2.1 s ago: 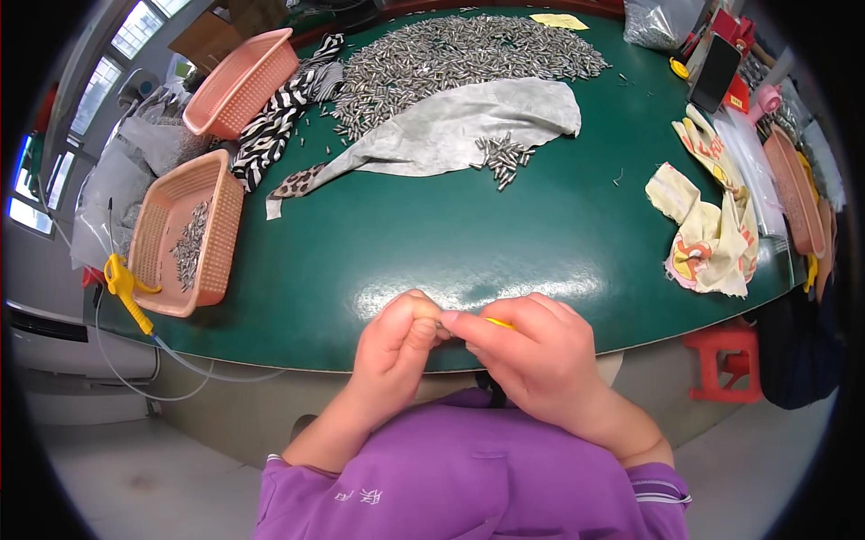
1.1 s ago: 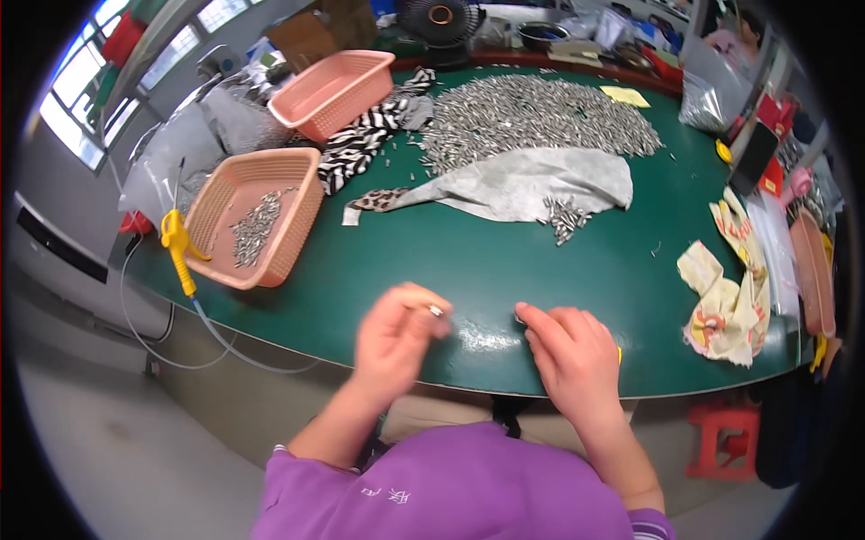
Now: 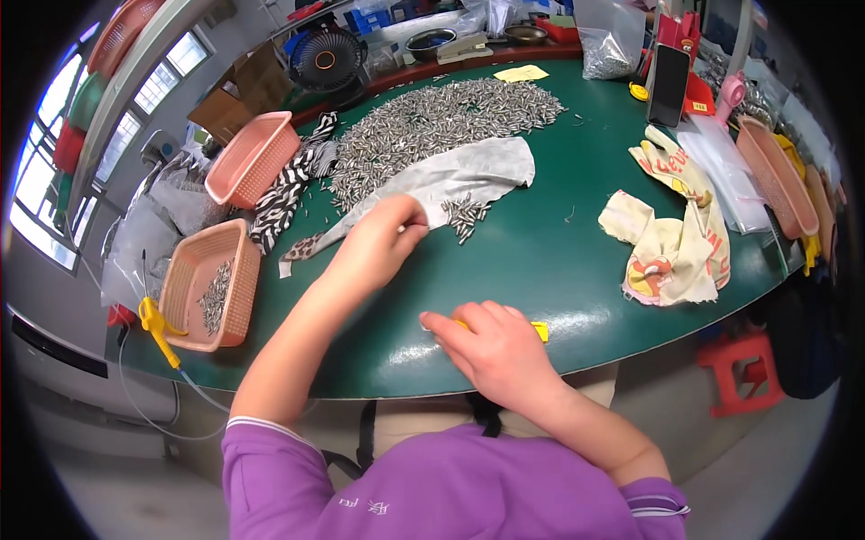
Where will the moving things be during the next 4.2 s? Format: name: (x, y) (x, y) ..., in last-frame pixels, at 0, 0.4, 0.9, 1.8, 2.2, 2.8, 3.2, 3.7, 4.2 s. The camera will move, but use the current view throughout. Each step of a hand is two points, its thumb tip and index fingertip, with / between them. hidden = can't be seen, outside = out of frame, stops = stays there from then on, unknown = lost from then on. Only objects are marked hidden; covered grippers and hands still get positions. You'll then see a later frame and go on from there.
yellow utility knife: (480, 328) (431, 353) (422, 369) (425, 369) (469, 344) (463, 362) (427, 365) stops
small silver metal part: hidden (400, 357) (413, 364) stops
left hand: (416, 235)/(413, 228) (401, 362)/(394, 347) (414, 370)/(409, 359) (415, 364)/(408, 360) (415, 365)/(411, 361) (415, 362)/(411, 359) (412, 360)/(414, 360) stops
right hand: (450, 344)/(429, 319) (445, 364)/(424, 338) (442, 378)/(417, 356) (447, 380)/(420, 357) (453, 362)/(425, 340) (449, 376)/(418, 353) stops

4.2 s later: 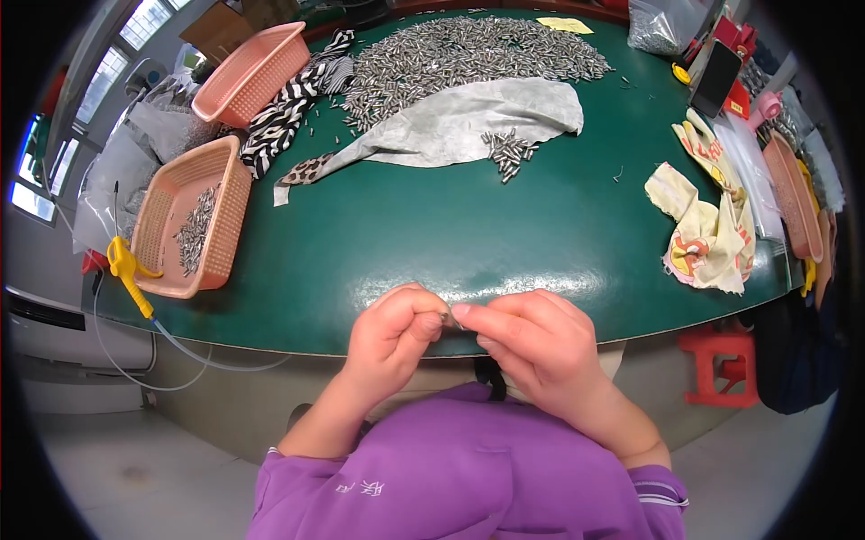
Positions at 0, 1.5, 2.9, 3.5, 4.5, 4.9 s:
yellow utility knife: (464, 327) (460, 324) (519, 288) (534, 291) (534, 287) (491, 166)
left hand: (443, 314)/(443, 319) (441, 315)/(441, 321) (173, 220)/(170, 214) (450, 144)/(458, 136) (459, 121)/(457, 112) (385, 281)/(377, 263)
right hand: (483, 339)/(464, 310) (478, 335)/(462, 309) (510, 293)/(516, 274) (502, 296)/(505, 272) (500, 296)/(500, 273) (480, 191)/(468, 151)

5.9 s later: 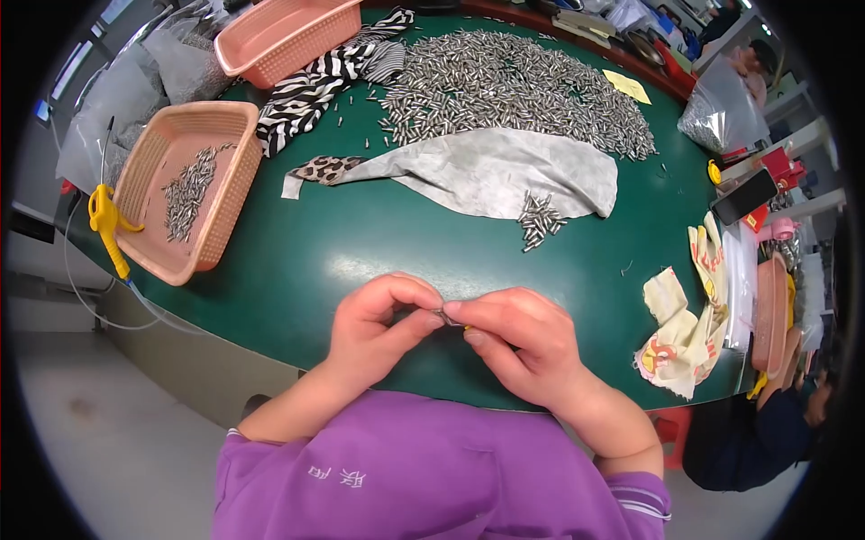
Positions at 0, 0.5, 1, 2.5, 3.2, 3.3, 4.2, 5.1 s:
yellow utility knife: (468, 327) (496, 312) (466, 328) (496, 309) (460, 323) (460, 322) (498, 312) (499, 303)

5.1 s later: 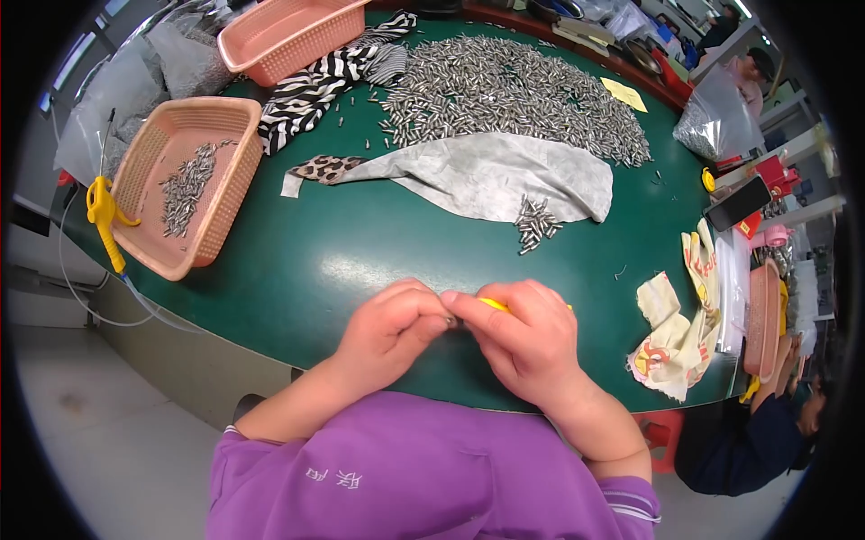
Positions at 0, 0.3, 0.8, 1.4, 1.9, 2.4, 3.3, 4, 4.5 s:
yellow utility knife: (497, 305) (500, 276) (481, 325) (490, 311) (512, 301) (521, 333) (461, 320) (511, 305) (462, 319)
small silver metal part: (450, 321) (433, 304) hidden hidden hidden hidden hidden hidden hidden
small silver metal part: hidden hidden hidden hidden (450, 256) (467, 322) (440, 309) (447, 313) (441, 305)
left hand: (444, 317)/(441, 316) (423, 307)/(419, 306) (231, 183)/(222, 163) (501, 194)/(508, 186) (443, 258)/(442, 245) (455, 328)/(456, 294) (443, 314)/(438, 304) (443, 319)/(445, 309) (440, 310)/(438, 299)
right hand: (476, 322)/(454, 296) (496, 284)/(491, 260) (453, 335)/(466, 321) (461, 326)/(461, 313) (479, 294)/(494, 271) (476, 323)/(483, 309) (478, 329)/(457, 301) (489, 322)/(463, 296) (478, 329)/(459, 305)

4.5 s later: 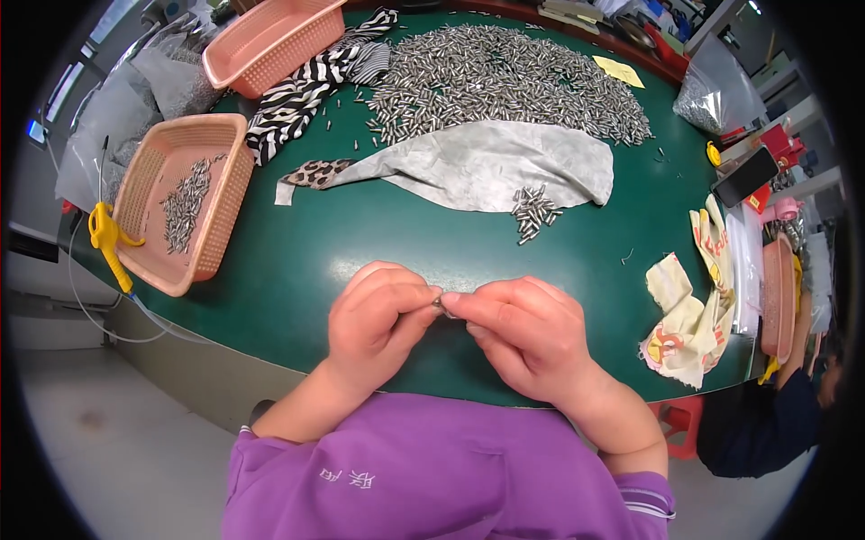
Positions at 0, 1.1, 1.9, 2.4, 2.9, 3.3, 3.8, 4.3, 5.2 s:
yellow utility knife: (457, 315) (508, 290) (462, 313) (462, 305) (515, 282) (471, 308) (456, 312) (464, 304) (462, 308)
right hand: (476, 324)/(451, 300) (485, 309)/(460, 280) (470, 318)/(449, 293) (475, 313)/(456, 289) (493, 305)/(463, 273) (477, 314)/(457, 286) (476, 324)/(452, 295) stops

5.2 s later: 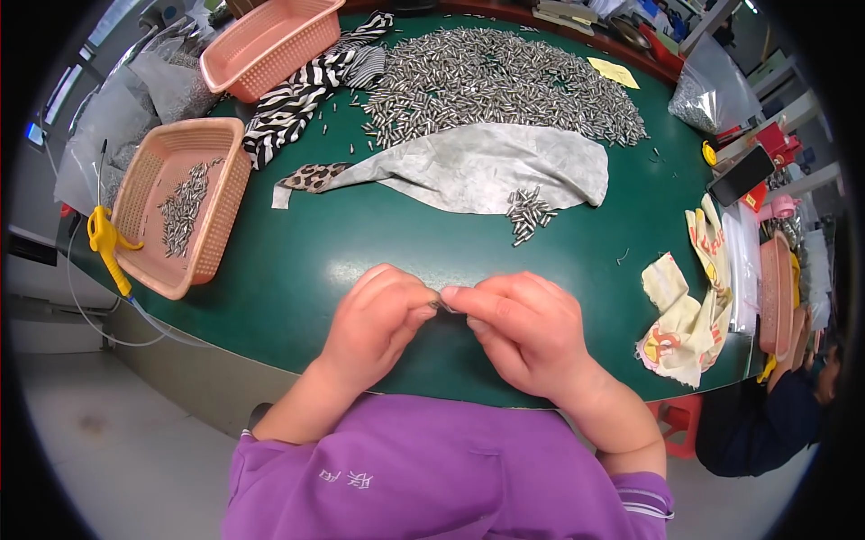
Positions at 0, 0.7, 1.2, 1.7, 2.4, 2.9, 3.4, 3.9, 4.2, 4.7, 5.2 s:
yellow utility knife: (457, 309) (453, 313) (495, 301) (480, 305) (463, 319) (451, 313) (484, 273) (479, 307) (480, 305) (483, 298) (462, 305)
small silver metal part: (434, 305) (430, 303) (427, 306) (425, 308) (430, 304) (430, 303) (350, 271) hidden hidden hidden hidden
left hand: (435, 311)/(430, 301) (433, 306)/(428, 298) (434, 310)/(430, 303) (430, 309)/(428, 301) (432, 306)/(430, 296) (431, 306)/(429, 297) (335, 261)/(346, 263) (251, 160)/(251, 149) (472, 207)/(487, 199) (481, 183)/(488, 174) (412, 293)/(417, 281)
right hand: (474, 321)/(451, 295) (474, 321)/(446, 296) (470, 321)/(442, 297) (478, 310)/(458, 282) (466, 322)/(448, 301) (467, 318)/(449, 294) (481, 281)/(472, 257) (442, 325)/(427, 302) (441, 326)/(427, 306) (443, 323)/(429, 300) (465, 308)/(451, 286)

